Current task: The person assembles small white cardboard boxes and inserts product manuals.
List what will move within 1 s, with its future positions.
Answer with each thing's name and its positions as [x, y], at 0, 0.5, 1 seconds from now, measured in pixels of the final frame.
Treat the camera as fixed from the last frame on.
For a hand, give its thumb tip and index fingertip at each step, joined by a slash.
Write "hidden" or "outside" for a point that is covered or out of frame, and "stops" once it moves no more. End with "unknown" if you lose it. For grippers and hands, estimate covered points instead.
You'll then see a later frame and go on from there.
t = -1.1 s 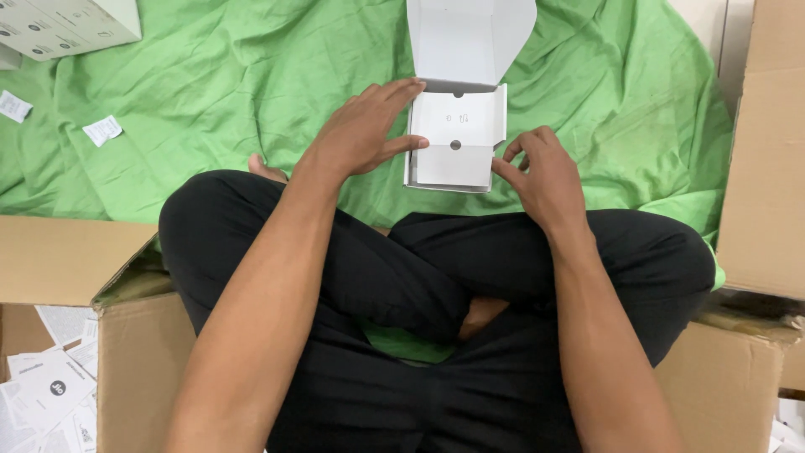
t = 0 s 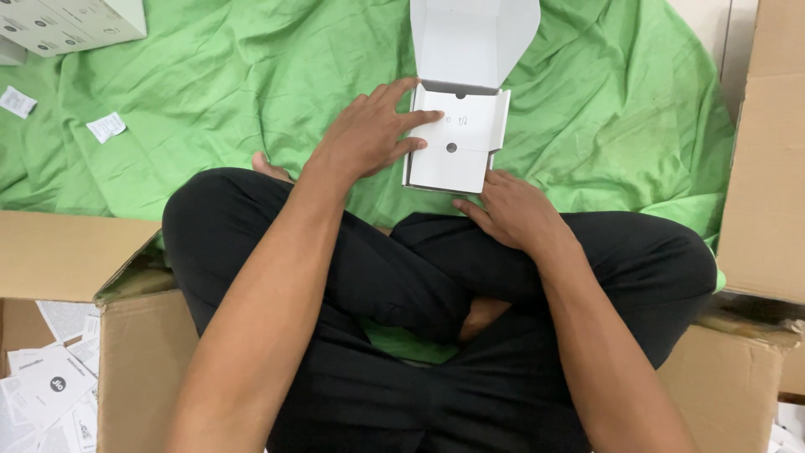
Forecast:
left hand: [423, 149]/[437, 115] [452, 160]/[461, 112] [423, 196]/[463, 113]

